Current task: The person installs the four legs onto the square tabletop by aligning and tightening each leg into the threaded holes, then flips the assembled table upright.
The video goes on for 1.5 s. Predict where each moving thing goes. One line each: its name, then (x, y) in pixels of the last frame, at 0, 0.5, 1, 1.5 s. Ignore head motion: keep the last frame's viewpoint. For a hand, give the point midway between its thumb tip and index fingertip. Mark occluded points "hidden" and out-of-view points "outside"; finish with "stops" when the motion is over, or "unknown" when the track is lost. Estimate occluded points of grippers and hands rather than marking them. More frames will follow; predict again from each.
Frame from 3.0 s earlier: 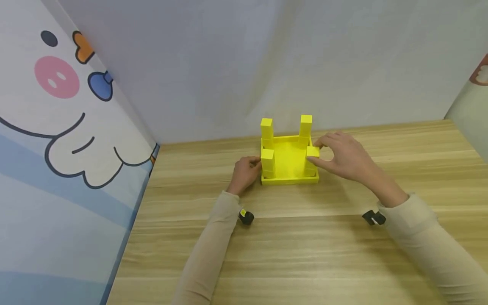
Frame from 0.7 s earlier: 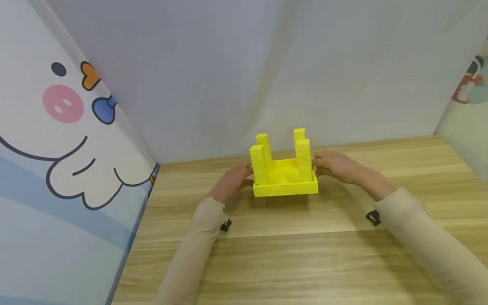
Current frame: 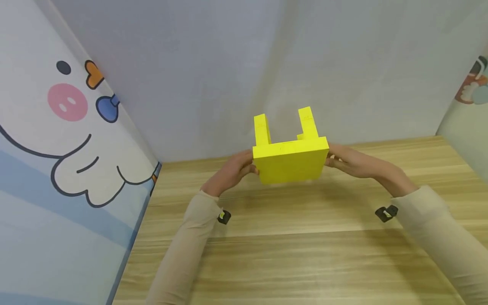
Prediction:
yellow square tabletop with attached legs: (291, 160) (294, 153) (293, 151) (292, 147)
yellow square table leg: (308, 125) (309, 112) hidden hidden
left hand: (257, 166) (258, 157) (258, 154) (254, 151)
right hand: (310, 157) (312, 148) (311, 144) (309, 139)

